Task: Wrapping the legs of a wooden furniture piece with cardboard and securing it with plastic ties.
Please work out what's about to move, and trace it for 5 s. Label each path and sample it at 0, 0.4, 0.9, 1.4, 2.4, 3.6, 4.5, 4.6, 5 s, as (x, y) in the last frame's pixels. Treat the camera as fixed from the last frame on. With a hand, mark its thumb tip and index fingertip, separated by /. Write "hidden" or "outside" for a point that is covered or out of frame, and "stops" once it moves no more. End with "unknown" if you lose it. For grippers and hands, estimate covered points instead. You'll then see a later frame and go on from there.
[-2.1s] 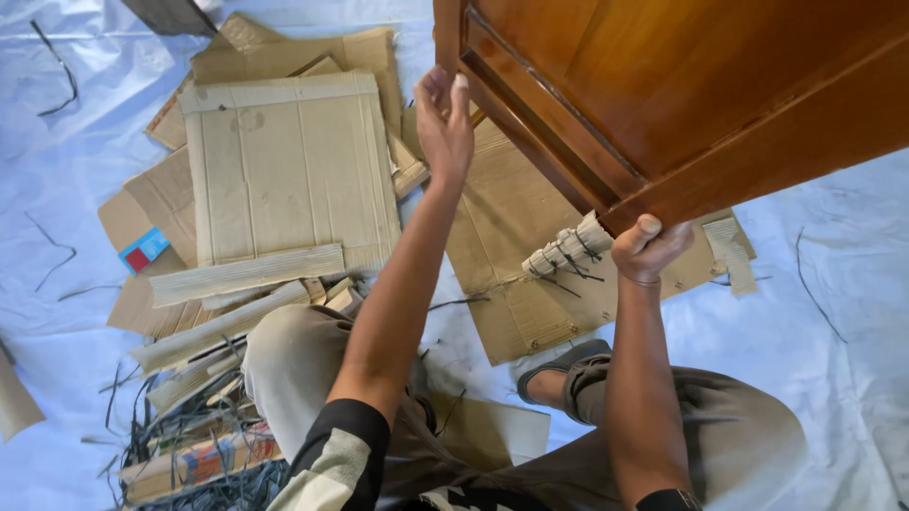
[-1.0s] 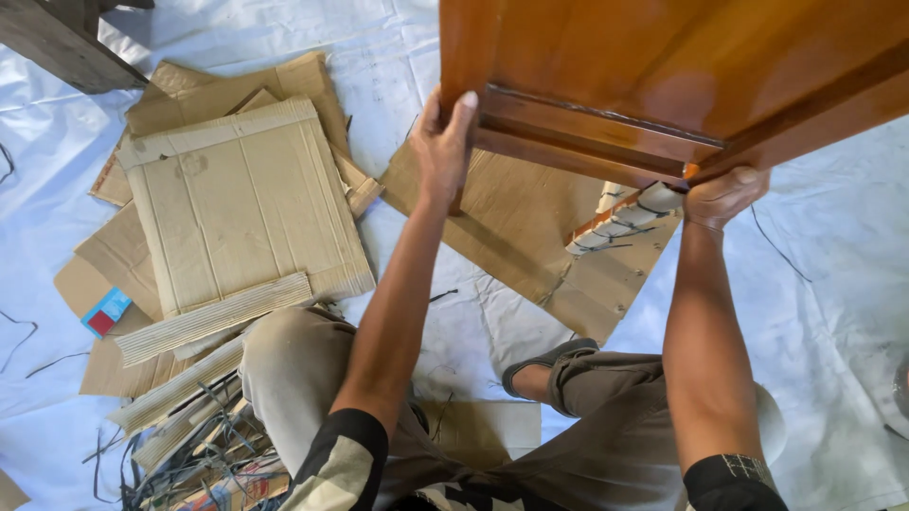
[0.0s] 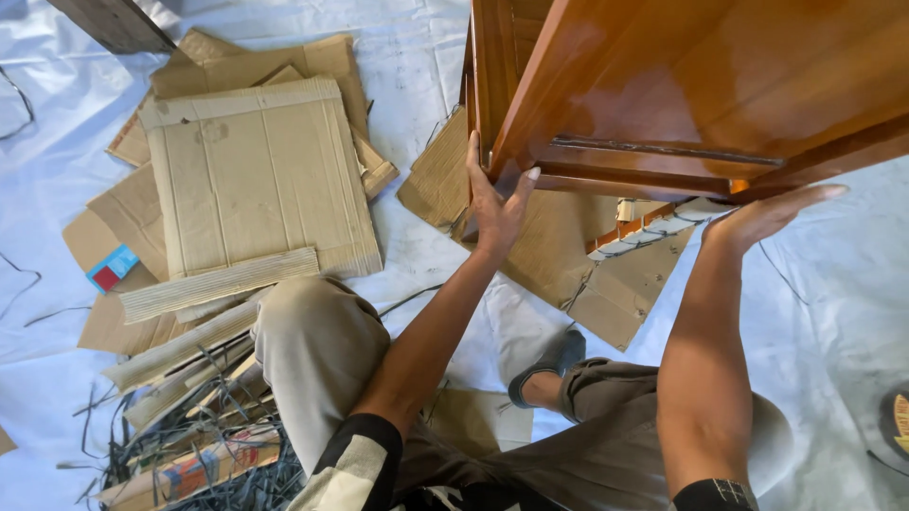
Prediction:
varnished wooden chair: (653, 99) (657, 105) (666, 113) (665, 117) (652, 95) (664, 103) (664, 107) (666, 105) (681, 136)
flat brown cardboard sheet: (547, 238) (547, 238) (547, 238) (547, 238) (522, 232) (525, 236) (528, 234) (532, 235) (570, 203)
left hand: (536, 176)/(475, 137) (536, 181)/(478, 139) (537, 169)/(487, 116) (516, 185)/(494, 149) (415, 208)/(388, 201) (422, 194)/(399, 201) (436, 220)/(440, 227) (439, 224)/(445, 232) (502, 269)/(507, 278)
right hand: (830, 196)/(809, 162) (839, 210)/(828, 174) (828, 230)/(817, 195) (645, 183)/(677, 173) (502, 164)/(526, 159) (510, 171)/(530, 155) (649, 173)/(669, 204) (658, 174)/(675, 204) (759, 189)/(753, 195)

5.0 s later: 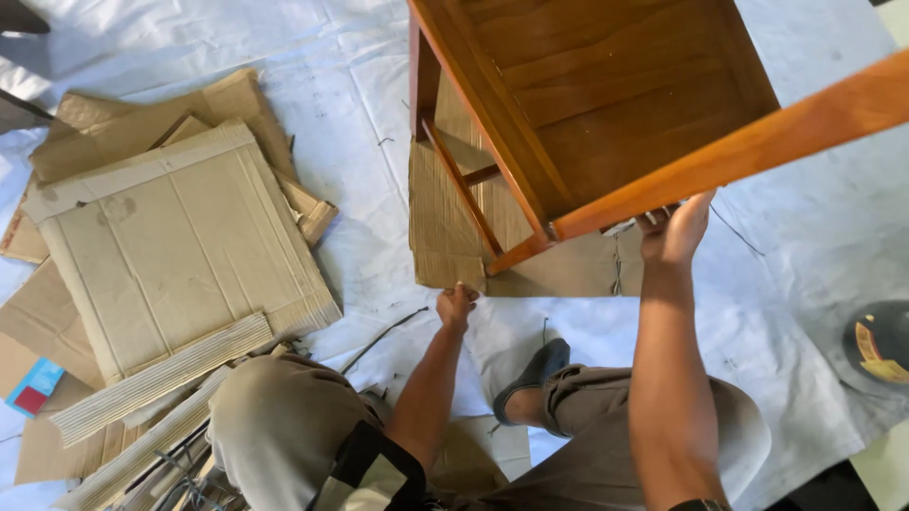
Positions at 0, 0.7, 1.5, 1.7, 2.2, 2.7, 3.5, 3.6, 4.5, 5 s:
varnished wooden chair: (611, 121) (656, 143) (589, 180) stops
flat brown cardboard sheet: (518, 192) (566, 208) (538, 204) stops
curled cardboard sleeve: hidden hidden (250, 383) (250, 383) (250, 383) (179, 491) (239, 418) (251, 402) (412, 323) (496, 317)
left hand: (460, 282)/(467, 289) (453, 296)/(442, 291) (435, 350)/(432, 346) (402, 362)/(399, 358) (316, 418)/(316, 411) (218, 441)/(212, 434) (295, 406)/(280, 393) (306, 405)/(291, 386) (388, 381)/(404, 370) (483, 358)/(476, 314)
right hand: (696, 174)/(692, 177) (719, 209)/(697, 205) (479, 338)/(481, 347) (443, 349)/(447, 354) (348, 398)/(352, 396) (332, 417)/(338, 413) (340, 399)/(345, 396) (342, 389)/(344, 389) (418, 335)/(416, 315) (474, 357)/(499, 312)

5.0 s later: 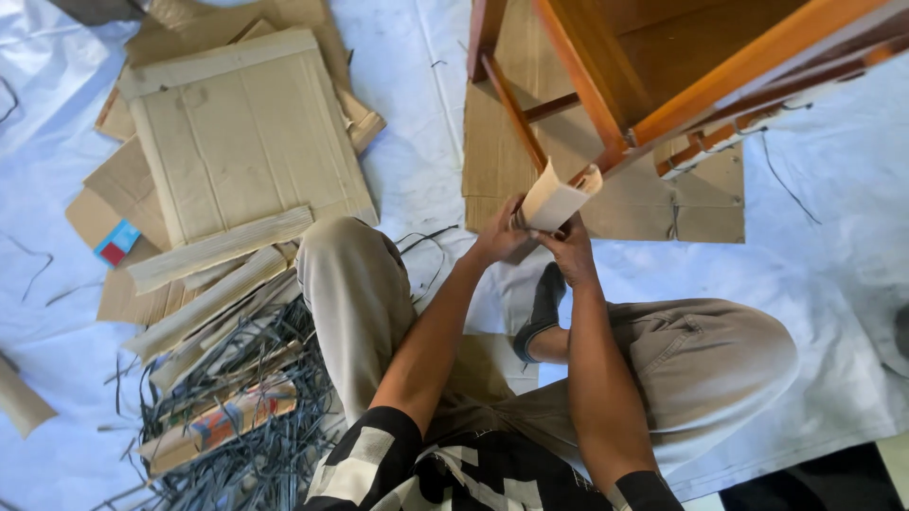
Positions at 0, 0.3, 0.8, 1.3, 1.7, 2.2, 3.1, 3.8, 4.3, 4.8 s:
curled cardboard sleeve: (551, 203) (608, 191) (612, 173) (613, 181) (614, 182) (598, 188) (582, 190) stops
dark plastic tie: hidden hidden hidden hidden hidden (444, 247) (430, 244) (473, 261) (524, 247) (596, 214)
left hand: (534, 235)/(533, 196) (586, 212)/(578, 178) (594, 196)/(594, 159) (593, 199)/(601, 154) (591, 205)/(596, 162) (509, 224)/(504, 209) (425, 275)/(414, 263) (468, 256)/(470, 249) (527, 259)/(520, 251) (556, 261)/(557, 251)
right hand: (525, 233)/(555, 200) (576, 214)/(610, 195) (605, 194)/(645, 169) (599, 171)/(648, 161) (593, 177)/(639, 161) (577, 179)/(641, 170) (476, 274)/(489, 265) (484, 271)/(486, 267) (538, 228)/(536, 229) (608, 225)/(602, 224)

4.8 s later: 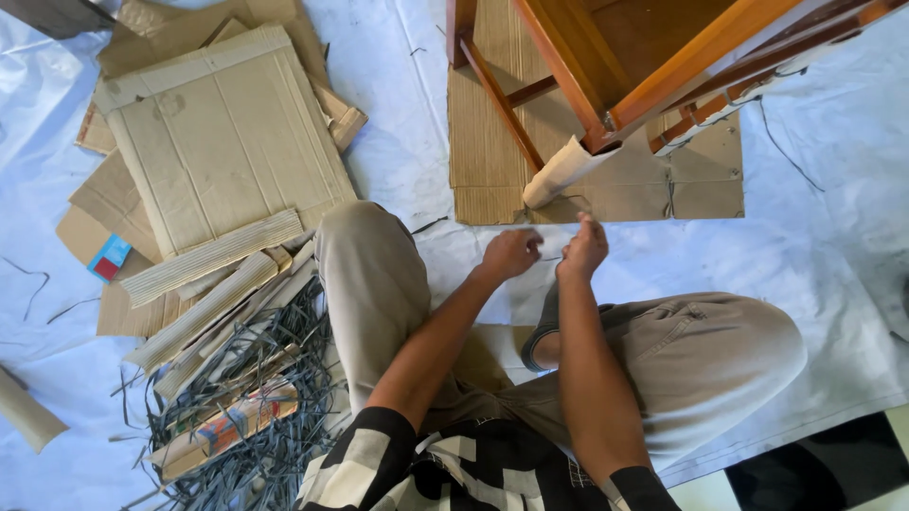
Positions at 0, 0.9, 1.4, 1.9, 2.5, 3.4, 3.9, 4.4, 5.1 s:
curled cardboard sleeve: (564, 172) (599, 160) (600, 155) (602, 151) (594, 162) stops
dark plastic tie: (572, 206) (618, 166) (607, 161) (597, 158) (579, 173) stops
left hand: (538, 256)/(539, 245) (589, 181)/(587, 129) (583, 120)/(586, 123) (569, 132)/(571, 141) (574, 170)/(572, 169) (577, 178)/(574, 178) (582, 185)/(580, 181) (574, 190)/(574, 187) (570, 185)/(573, 184)
right hand: (588, 215)/(582, 214) (582, 167)/(617, 125) (583, 166)/(613, 126) (576, 150)/(609, 130) (580, 165)/(615, 157) (584, 193)/(583, 184) (577, 199)/(574, 202) (602, 187)/(594, 192) (583, 166)/(612, 170)

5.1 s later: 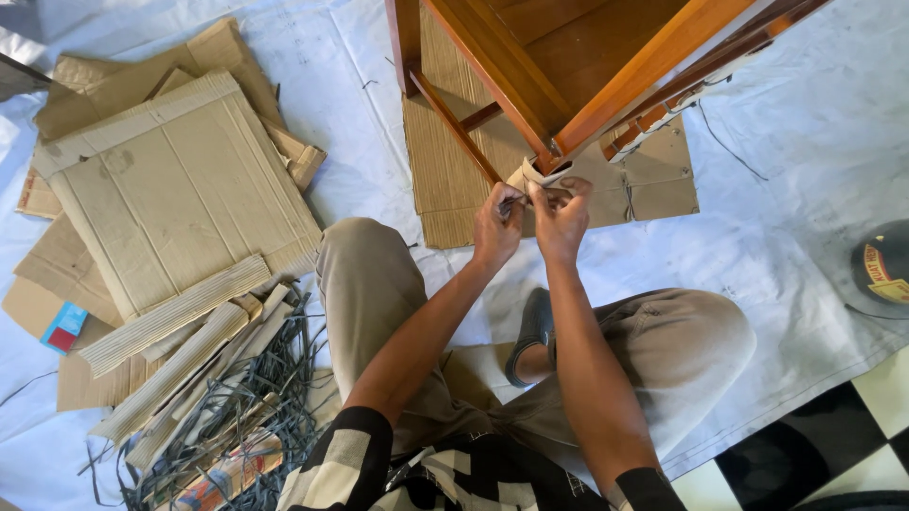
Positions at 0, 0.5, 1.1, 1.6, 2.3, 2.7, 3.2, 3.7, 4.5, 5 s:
left hand: (521, 202)/(523, 201) (529, 208)/(531, 207) (527, 204)/(528, 185) (522, 198)/(531, 183) (520, 208)/(527, 206) (525, 195)/(531, 189) (533, 183)/(537, 189) (534, 201)/(539, 181) (524, 174)/(523, 170) (526, 187)/(523, 183)
right hand: (530, 183)/(559, 183) (526, 188)/(532, 191) (532, 188)/(532, 200) (541, 197)/(545, 203) (546, 203)/(543, 193) (540, 195)/(543, 194) (546, 196)/(547, 197) (538, 194)/(539, 192) (554, 191)/(556, 189) (551, 192)/(558, 194)

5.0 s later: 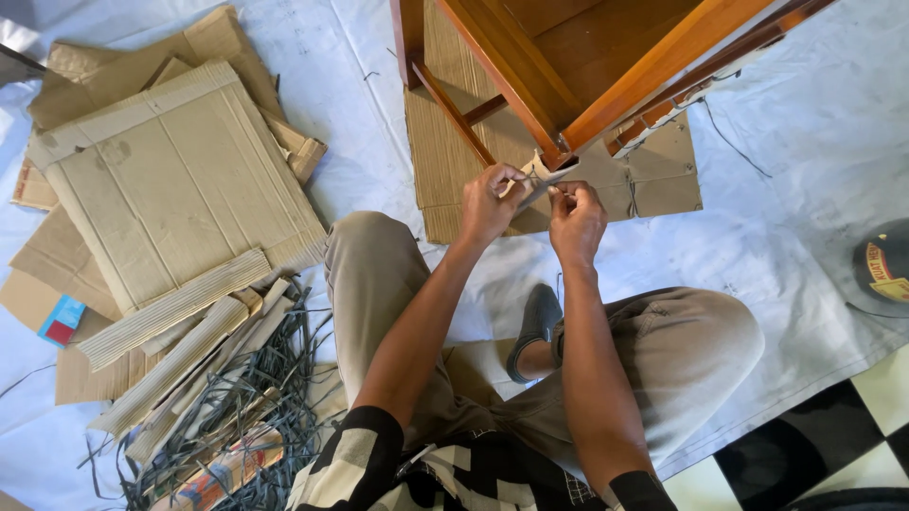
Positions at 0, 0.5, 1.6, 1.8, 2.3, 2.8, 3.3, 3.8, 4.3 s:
right hand: (551, 190)/(558, 192) (549, 191)/(555, 191) (546, 189)/(542, 185) (537, 192)/(536, 182) (538, 189)/(538, 189) (536, 194)/(537, 192) (541, 192)/(546, 189) (539, 190)/(537, 184) (536, 194)/(534, 189)

